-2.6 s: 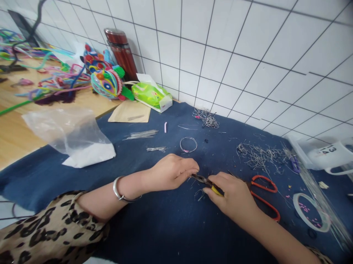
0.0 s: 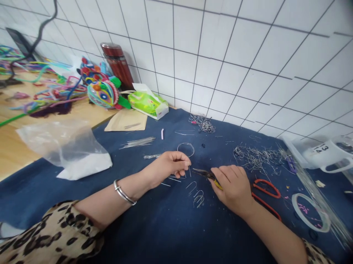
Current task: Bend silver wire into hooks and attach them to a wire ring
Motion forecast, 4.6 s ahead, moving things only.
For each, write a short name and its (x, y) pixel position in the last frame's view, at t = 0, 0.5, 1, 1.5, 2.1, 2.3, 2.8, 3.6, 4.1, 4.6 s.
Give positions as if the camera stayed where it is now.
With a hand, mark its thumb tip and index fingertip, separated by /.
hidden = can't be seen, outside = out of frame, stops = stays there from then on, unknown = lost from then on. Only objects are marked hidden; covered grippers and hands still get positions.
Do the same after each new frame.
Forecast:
yellow-handled needle-nose pliers: (212, 177) (211, 180) (211, 180) (210, 181) (210, 182) (209, 182) (209, 181) (210, 188) (208, 183) (208, 183)
short silver wire piece: (190, 170) (189, 170) (189, 172) (189, 174) (189, 175) (189, 175) (188, 174) (190, 182) (189, 173) (188, 169)
left hand: (191, 164)/(190, 165) (190, 164)/(190, 165) (190, 165)/(190, 167) (192, 169)/(188, 167) (192, 169)/(188, 167) (192, 170)/(187, 167) (192, 166)/(188, 165) (193, 177)/(192, 180) (190, 169)/(188, 169) (187, 167)/(190, 168)
right hand: (214, 180)/(212, 171) (213, 182)/(210, 173) (213, 183)/(210, 174) (214, 183)/(209, 175) (214, 183)/(209, 175) (214, 183)/(209, 175) (211, 184)/(209, 177) (208, 194)/(208, 192) (206, 187)/(206, 181) (206, 185)/(206, 179)

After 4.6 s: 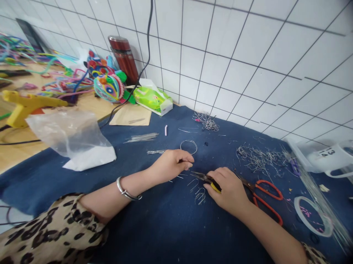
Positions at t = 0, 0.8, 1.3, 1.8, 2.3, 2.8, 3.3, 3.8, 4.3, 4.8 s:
yellow-handled needle-nose pliers: (211, 181) (207, 183) (206, 183) (206, 185) (205, 185) (206, 189) (209, 190) (215, 178) (219, 173) (217, 174)
short silver wire piece: (191, 166) (191, 174) (191, 175) (191, 176) (190, 176) (189, 178) (196, 182) (191, 164) (203, 186) hidden
left hand: (191, 165)/(194, 165) (194, 167)/(193, 168) (194, 169)/(193, 170) (195, 170)/(193, 170) (193, 169)/(192, 171) (194, 172)/(196, 177) (194, 177)/(199, 181) (192, 160)/(193, 161) (202, 182)/(209, 184) (197, 179)/(199, 183)
right hand: (208, 183)/(208, 177) (211, 185)/(206, 177) (210, 186)/(206, 178) (211, 186)/(206, 178) (210, 187)/(205, 180) (207, 190)/(206, 185) (206, 193)/(206, 189) (212, 181)/(211, 175) (213, 176)/(213, 169) (211, 178)/(212, 170)

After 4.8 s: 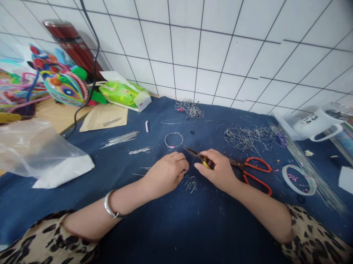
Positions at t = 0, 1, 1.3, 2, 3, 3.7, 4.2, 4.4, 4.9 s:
yellow-handled needle-nose pliers: (204, 160) (200, 162) (199, 163) (199, 164) (199, 171) (198, 165) (195, 170) stops
short silver wire piece: hidden (175, 156) (176, 157) (177, 161) (177, 166) (175, 158) (177, 164) stops
left hand: (184, 169)/(188, 172) (174, 148)/(174, 153) (175, 150)/(175, 154) (177, 154)/(177, 157) (176, 159)/(178, 165) (175, 154)/(175, 159) (176, 157)/(176, 161) (178, 158)/(177, 162) (179, 159)/(179, 162)
right hand: (198, 165)/(198, 157) (202, 165)/(200, 155) (201, 167)/(199, 156) (202, 168)/(198, 159) (197, 174)/(197, 170) (197, 169)/(198, 162) (199, 172)/(194, 164) stops

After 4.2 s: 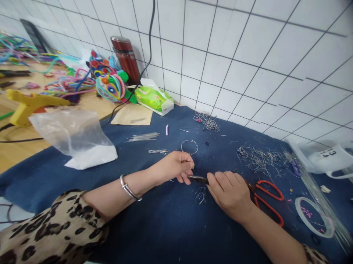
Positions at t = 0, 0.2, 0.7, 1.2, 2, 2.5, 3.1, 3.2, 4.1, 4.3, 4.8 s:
yellow-handled needle-nose pliers: (208, 181) (208, 182) (208, 182) (206, 184) (207, 188) (209, 189) (212, 179) (218, 174) (217, 172) stops
short silver wire piece: (192, 172) (193, 173) (193, 174) (193, 174) (191, 177) (193, 178) (191, 163) (193, 165) (197, 187) stops
left hand: (194, 165)/(193, 169) (195, 167)/(194, 170) (196, 168)/(195, 171) (194, 168)/(194, 171) (193, 171)/(195, 177) (193, 174)/(197, 177) (191, 160)/(193, 164) (194, 162)/(194, 166) (193, 168)/(196, 168) (182, 166)/(184, 168) (177, 172)/(175, 177)
right hand: (212, 184)/(208, 175) (211, 185)/(208, 176) (212, 185)/(208, 177) (210, 186)/(207, 178) (207, 191)/(207, 187) (205, 194)/(208, 193) (209, 184)/(210, 178) (213, 178)/(214, 173) (212, 178)/(213, 171) stops

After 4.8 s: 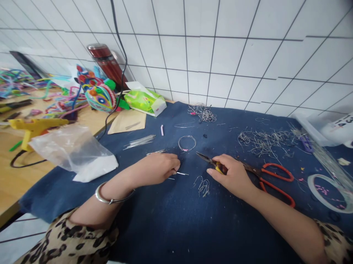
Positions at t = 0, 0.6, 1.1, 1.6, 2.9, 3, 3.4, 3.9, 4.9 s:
yellow-handled needle-nose pliers: (215, 164) (214, 165) (216, 164) (218, 167) (218, 167) (217, 167) (229, 180) (226, 184) (215, 187)
plain silver wire ring: (187, 143) (187, 143) (187, 143) (188, 143) (189, 145) (189, 144) (194, 164) (195, 167) (195, 168)
left hand: (175, 169)/(174, 174) (165, 169)/(168, 175) (164, 175)/(165, 179) (184, 138)/(180, 137) (184, 137)/(187, 139) (186, 140)/(188, 142) (191, 153)/(190, 156) (192, 156)/(190, 159) (190, 158)/(191, 161)
right hand: (210, 170)/(211, 163) (210, 170)/(210, 163) (212, 170)/(213, 164) (214, 173)/(214, 164) (212, 173)/(213, 164) (213, 177)/(213, 167) (228, 191)/(231, 183) (225, 194)/(229, 185) (215, 193)/(215, 186)

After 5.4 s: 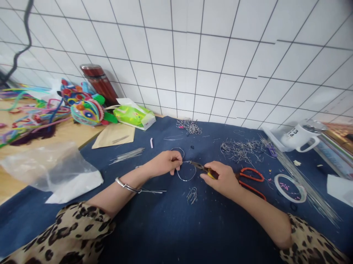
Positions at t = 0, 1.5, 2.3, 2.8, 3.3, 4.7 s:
yellow-handled needle-nose pliers: (207, 170) (214, 178) (221, 173) (218, 182) (220, 180) (221, 172)
plain silver wire ring: (186, 171) (185, 154) (204, 185) (201, 190) (204, 190) (206, 183)
bent silver wire hook: (190, 162) hidden (206, 174) (205, 178) (205, 178) (202, 174)
left hand: (180, 163)/(181, 166) (178, 149)/(176, 154) (202, 171)/(199, 177) (206, 175)/(201, 185) (204, 174)/(200, 186) (201, 172)/(202, 179)
right hand: (203, 175)/(203, 169) (214, 185)/(216, 178) (214, 176)/(214, 180) (208, 182)/(209, 186) (210, 181)/(210, 184) (213, 174)/(213, 179)

